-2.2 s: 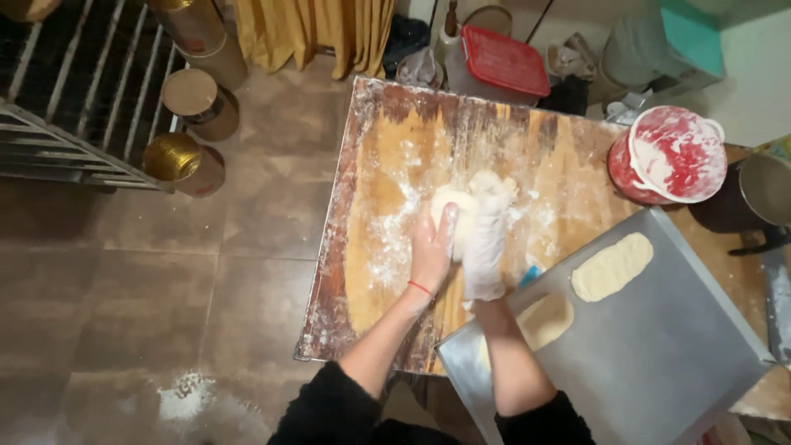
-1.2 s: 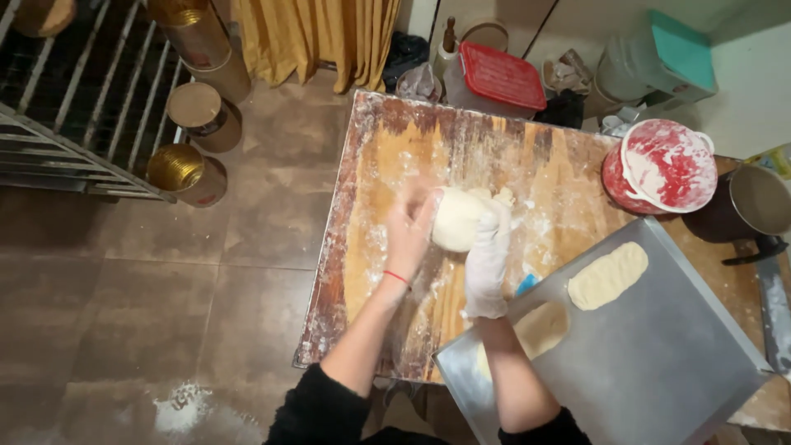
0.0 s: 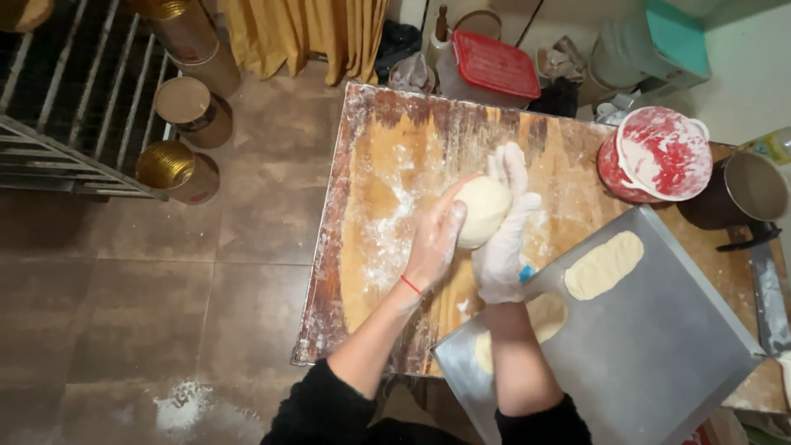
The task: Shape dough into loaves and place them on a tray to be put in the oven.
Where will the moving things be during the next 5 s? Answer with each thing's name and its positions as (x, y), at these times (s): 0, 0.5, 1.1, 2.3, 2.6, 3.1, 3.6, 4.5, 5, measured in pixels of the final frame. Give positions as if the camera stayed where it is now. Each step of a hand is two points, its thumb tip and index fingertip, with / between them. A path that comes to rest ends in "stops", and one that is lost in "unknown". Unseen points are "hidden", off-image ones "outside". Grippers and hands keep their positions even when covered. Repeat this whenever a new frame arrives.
large round dough ball: (481, 210) (434, 208) (481, 223) (488, 212) (477, 217) (468, 199) (478, 220) (446, 227) (475, 256)
left hand: (456, 198)/(469, 174) (382, 183)/(418, 175) (456, 204)/(484, 189) (438, 202)/(461, 183) (449, 197)/(478, 183) (428, 185)/(435, 174) (450, 205)/(487, 184) (413, 201)/(441, 190) (488, 240)/(486, 238)
right hand: (523, 195)/(499, 159) (480, 222)/(448, 194) (548, 210)/(513, 160) (516, 202)/(507, 167) (522, 203)/(514, 151) (498, 216)/(492, 186) (551, 211)/(519, 158) (456, 214)/(470, 183) (584, 262)/(565, 243)

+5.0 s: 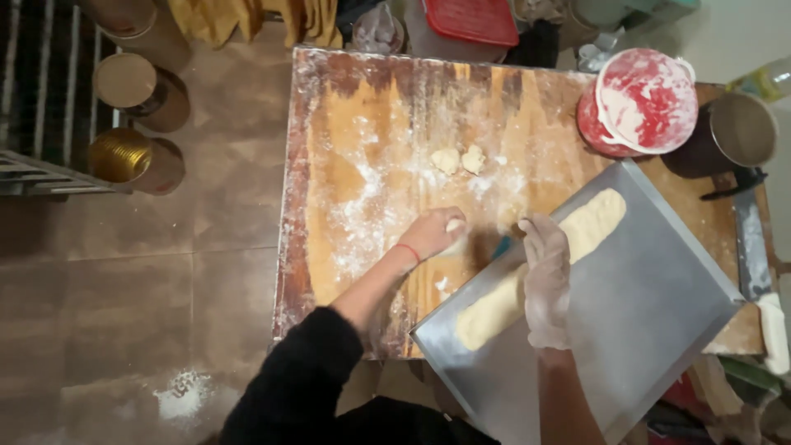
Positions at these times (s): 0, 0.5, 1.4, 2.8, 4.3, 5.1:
large round dough ball: (451, 234) (428, 237) (433, 250) (421, 224) (417, 212) (409, 230)
left hand: (463, 217)/(461, 214) (441, 239)/(425, 214) (461, 278)/(447, 234) (456, 273)/(439, 212) (452, 231)/(426, 182) (416, 236)/(413, 205)
right hand: (560, 238)/(541, 216) (577, 269)/(561, 252) (554, 268)/(536, 254) (549, 273)/(536, 258) (567, 276)/(552, 264) (608, 309)/(589, 294)

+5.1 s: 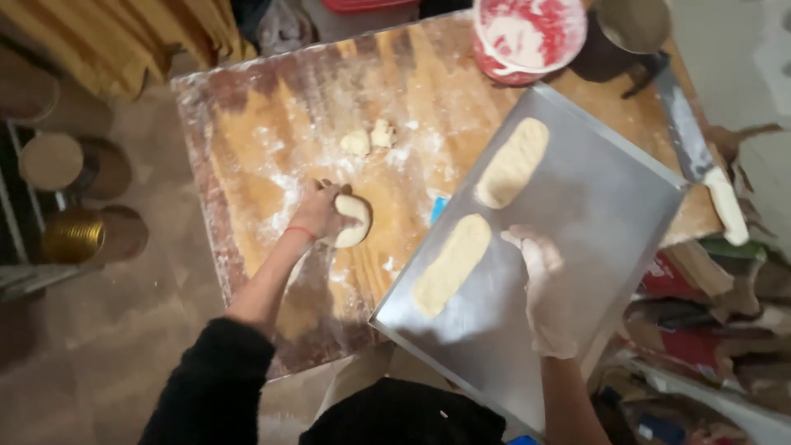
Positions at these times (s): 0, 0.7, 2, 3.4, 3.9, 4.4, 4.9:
large round dough ball: (346, 220) (572, 195) (555, 191) stops
small clump of dough scraps: (368, 138) (368, 138) (369, 145) (321, 260) (326, 221) (329, 236) (337, 219)
left hand: (355, 223)/(344, 194) (593, 185)/(587, 176) (367, 148)/(360, 134) (320, 274)/(322, 259) (321, 215)/(316, 207) (313, 220)/(333, 215) (318, 202)/(310, 195)
right hand: (528, 238)/(512, 229) (631, 292)/(615, 280) (494, 239)/(482, 229) (420, 243)/(425, 213) (395, 245)/(397, 216) (349, 231)/(352, 225) (344, 223)/(345, 214)

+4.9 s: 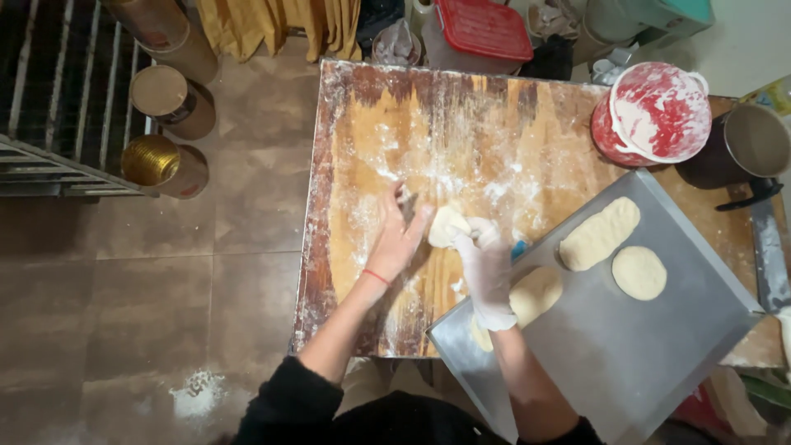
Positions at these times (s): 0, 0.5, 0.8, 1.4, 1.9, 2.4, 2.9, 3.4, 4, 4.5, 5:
small clump of dough scraps: (446, 226) (429, 213) (457, 222) (446, 214) (446, 219) (454, 222) (409, 221) (391, 228) (439, 213) hidden hidden
left hand: (436, 205)/(420, 197) (417, 185)/(431, 196) (433, 202)/(446, 210) (432, 192)/(440, 193) (428, 185)/(436, 193) (436, 202)/(428, 191) (393, 180)/(408, 199) (392, 202)/(385, 197) (450, 219)/(448, 211) (469, 222)/(479, 198) (480, 212)/(473, 187)
right hand: (451, 232)/(451, 225) (459, 226)/(458, 214) (462, 227)/(451, 217) (450, 220)/(461, 199) (439, 235)/(440, 207) (469, 216)/(468, 208) (501, 210)/(502, 195) (507, 238)/(503, 233) (530, 243)/(524, 236) (537, 249)/(533, 242) (547, 246)/(541, 241)

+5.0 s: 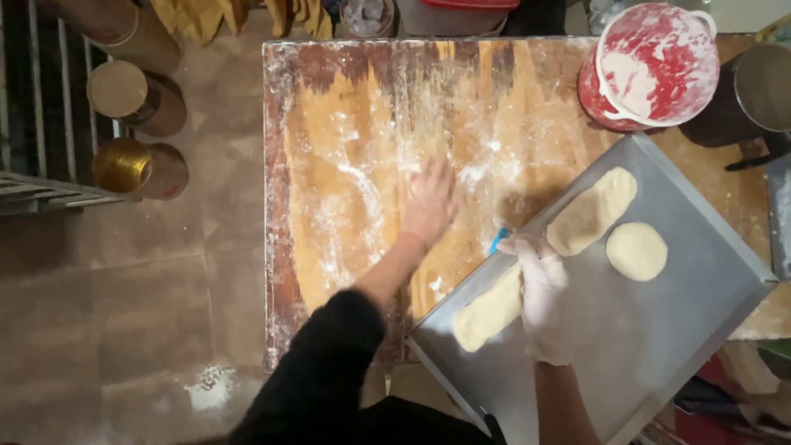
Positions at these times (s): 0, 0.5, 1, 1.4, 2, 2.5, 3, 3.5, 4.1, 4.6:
left hand: (454, 207)/(445, 179) (447, 219)/(442, 189) (438, 230)/(440, 206) (436, 206)/(422, 182) (423, 252)/(425, 224) (404, 256)/(413, 230) (434, 275)/(426, 239) (480, 146)/(458, 94) (437, 269)/(418, 215) (459, 183)/(446, 139)
right hand: (522, 248)/(516, 241) (516, 248)/(511, 243) (513, 257)/(508, 246) (517, 257)/(510, 248) (502, 254)/(495, 244) (499, 257)/(493, 248) (511, 268)/(501, 258) (532, 266)/(520, 255) (528, 287)/(516, 276) (535, 285)/(523, 274)

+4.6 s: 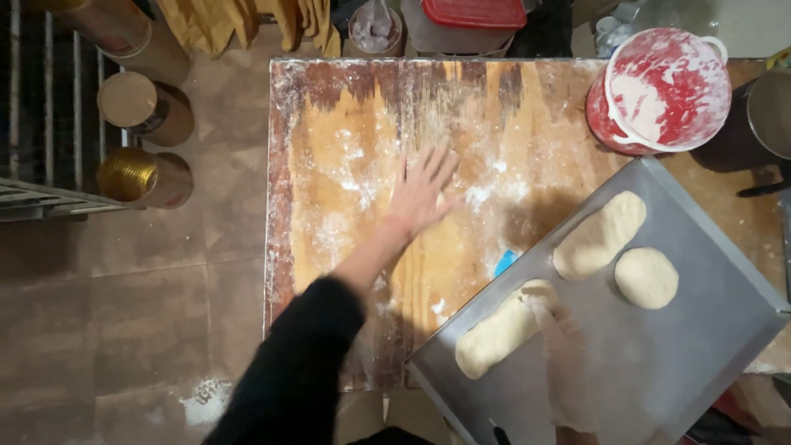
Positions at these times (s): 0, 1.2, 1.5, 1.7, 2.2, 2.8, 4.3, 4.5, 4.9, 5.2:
small clump of dough scraps: hidden (408, 271) (421, 210) (421, 239) (393, 231) (379, 214) (389, 202) (394, 246) (390, 208) (405, 227)
left hand: (462, 199)/(450, 155) (452, 300)/(436, 253) (433, 175)/(417, 136) (429, 231)/(438, 201) (412, 222)/(380, 187) (390, 216)/(384, 198) (461, 192)/(432, 142) (441, 285)/(414, 223) (463, 200)/(430, 149) (459, 233)/(428, 179)
right hand: (538, 308)/(526, 296) (535, 328)/(515, 308) (529, 314)/(518, 304) (532, 317)/(521, 307) (531, 320)/(515, 304) (530, 312)/(516, 300) (532, 298)/(523, 283) (536, 311)/(524, 297) (528, 300)/(515, 284) (527, 307)/(514, 290)

